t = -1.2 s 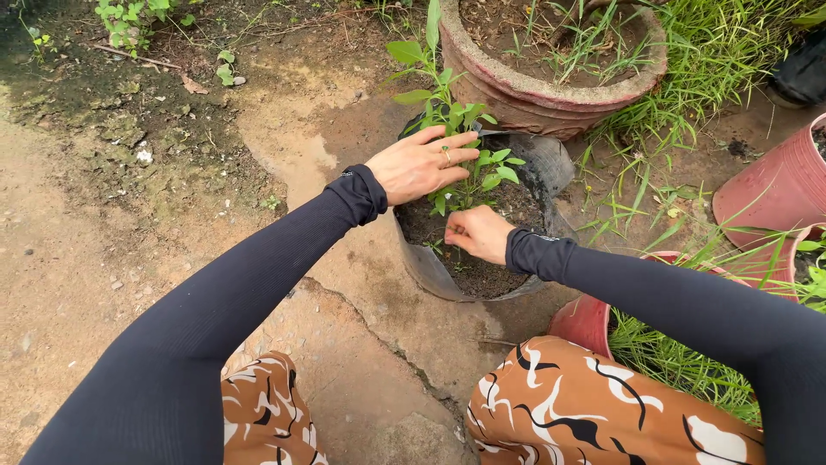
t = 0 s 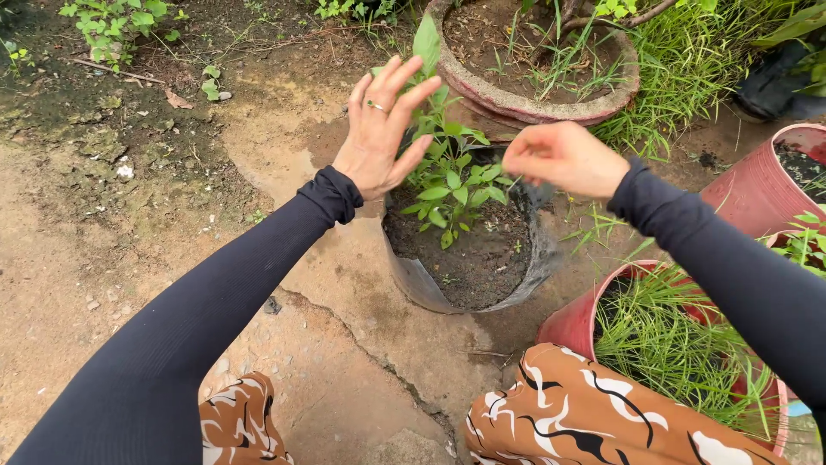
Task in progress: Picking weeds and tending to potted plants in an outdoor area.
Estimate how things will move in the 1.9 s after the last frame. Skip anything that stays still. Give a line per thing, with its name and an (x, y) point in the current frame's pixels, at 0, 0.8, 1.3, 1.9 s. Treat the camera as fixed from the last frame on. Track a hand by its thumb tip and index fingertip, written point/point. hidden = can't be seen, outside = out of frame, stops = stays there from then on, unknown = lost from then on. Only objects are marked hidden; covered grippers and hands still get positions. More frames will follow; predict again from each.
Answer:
leafy green plant: (449, 161) (521, 262) (470, 280) (463, 276)
small green weed tuft: hidden (414, 178) (409, 185) (482, 41)
left hand: (429, 142)/(437, 87) (512, 283)/(529, 225) (458, 312)/(505, 264) (444, 313)/(499, 262)
right hand: (511, 167)/(507, 169) (450, 173)/(446, 161) (416, 184)/(418, 177) (487, 47)/(487, 47)

